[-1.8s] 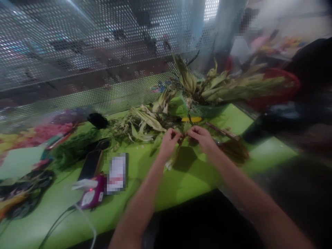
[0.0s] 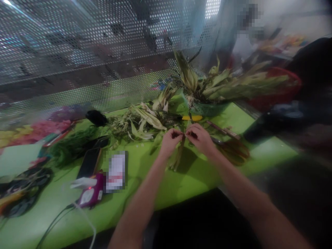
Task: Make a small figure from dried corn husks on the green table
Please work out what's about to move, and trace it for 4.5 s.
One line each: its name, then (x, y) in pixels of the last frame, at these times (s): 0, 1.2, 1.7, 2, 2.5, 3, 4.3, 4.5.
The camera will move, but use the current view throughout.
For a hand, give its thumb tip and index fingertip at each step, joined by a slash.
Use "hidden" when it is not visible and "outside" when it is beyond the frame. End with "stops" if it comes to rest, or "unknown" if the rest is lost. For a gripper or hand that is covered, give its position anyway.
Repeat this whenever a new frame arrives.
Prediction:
small bunch of corn husk strips: (183, 140) (185, 136) (185, 136) (185, 136) (183, 134) (184, 149) (184, 133) (184, 133)
right hand: (188, 135)/(187, 136) (189, 135)/(186, 134) (189, 134)/(187, 134) (188, 134)/(187, 134) (191, 132)/(192, 135) (194, 131)/(195, 132) (188, 133)/(190, 133) (188, 133)/(190, 133)

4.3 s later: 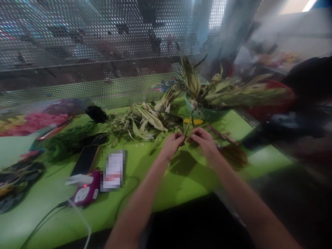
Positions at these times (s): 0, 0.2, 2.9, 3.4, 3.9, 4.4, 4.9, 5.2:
small bunch of corn husk strips: (186, 136) (186, 135) hidden (177, 131) (175, 134) (188, 130) (182, 117) (179, 125)
yellow-handled scissors: (226, 151) (226, 151) (193, 144) (193, 143) (210, 143) (217, 149) (219, 150) (221, 151)
right hand: (190, 136)/(192, 136) (190, 136)/(191, 136) (192, 149)/(193, 139) (191, 148)/(193, 138) (208, 146)/(208, 140) (207, 146)/(205, 136) (181, 120)/(181, 125) (176, 129)/(181, 134)

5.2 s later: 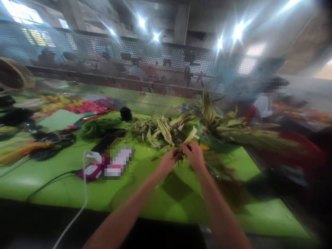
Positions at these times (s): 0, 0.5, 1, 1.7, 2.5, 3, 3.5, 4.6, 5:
small bunch of corn husk strips: (186, 142) (183, 145) (172, 149) (177, 145) (178, 146) (177, 148) (174, 147) (173, 148) (179, 149)
left hand: (182, 153)/(181, 155) (179, 152)/(180, 158) (170, 149)/(169, 153) (173, 152)/(173, 155) (174, 153)/(173, 156) (175, 156)/(174, 157) (175, 154)/(174, 155) (172, 147)/(175, 152) (179, 153)/(178, 159)
right hand: (182, 144)/(185, 151) (184, 142)/(189, 147) (175, 155)/(179, 154) (192, 140)/(196, 135) (193, 139)/(195, 141) (168, 157)/(171, 157) (169, 161)/(169, 154) (177, 151)/(179, 152) (183, 144)/(182, 144)

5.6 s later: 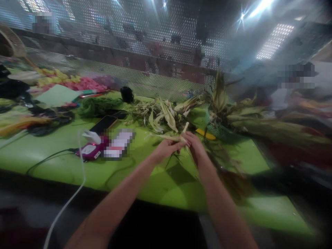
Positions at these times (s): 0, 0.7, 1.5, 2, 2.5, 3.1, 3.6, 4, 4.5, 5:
small bunch of corn husk strips: (182, 140) (180, 138) (175, 134) (170, 133) (173, 141) (174, 137) (173, 135) (175, 135) (178, 133) (178, 133)
left hand: (186, 144)/(188, 146) (180, 138)/(181, 143) (174, 132)/(178, 136) (171, 131)/(171, 135) (174, 139)/(171, 141) (173, 134)/(177, 134) (172, 130)/(173, 133) (175, 132)/(174, 136) (177, 136)/(180, 134) (177, 138)/(178, 141)
right hand: (181, 134)/(183, 139) (180, 138)/(174, 132) (175, 136)/(173, 134) (186, 133)/(183, 126) (175, 143)/(173, 142) (177, 138)/(180, 136) (180, 139)/(174, 138) (176, 139)/(175, 137) (179, 136)/(181, 134) (179, 136)/(181, 136)

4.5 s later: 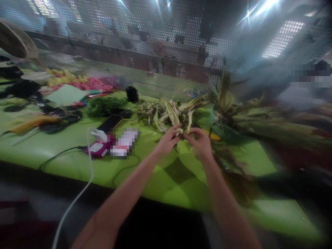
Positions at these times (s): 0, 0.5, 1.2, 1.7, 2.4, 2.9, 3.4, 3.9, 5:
left hand: (183, 136)/(185, 134) (182, 137)/(183, 140) (182, 136)/(183, 139) (182, 137)/(184, 136) (178, 132)/(175, 134) (178, 138)/(178, 140) (185, 142)/(186, 142) (184, 141)/(184, 143) (178, 140)/(181, 141)
right hand: (185, 135)/(187, 134) (184, 136)/(186, 136) (186, 134)/(188, 135) (185, 135)/(186, 136) (185, 133)/(182, 132) (183, 137)/(182, 135) (185, 134)/(187, 134) (191, 130)/(188, 130) (183, 138)/(186, 141)

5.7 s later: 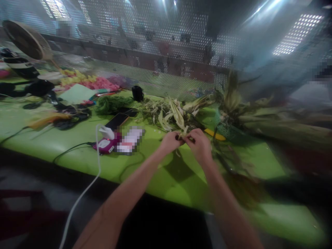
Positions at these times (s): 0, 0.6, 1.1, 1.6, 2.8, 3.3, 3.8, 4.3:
small bunch of corn husk strips: (183, 136) (181, 136) (182, 140) (180, 139) (173, 130) (184, 133) (185, 140) (192, 145)
left hand: (185, 142)/(182, 142) (185, 141)/(180, 140) (183, 144)/(181, 145) (187, 142)/(183, 139) (175, 125)/(173, 129) (186, 133)/(183, 135) (189, 142)/(187, 142) (200, 152)/(196, 154)
right hand: (185, 137)/(186, 140) (187, 138)/(184, 138) (186, 141)/(182, 141) (184, 141)/(177, 137) (175, 149)/(175, 148) (189, 133)/(188, 135) (195, 132)/(204, 120) (191, 133)/(192, 135)

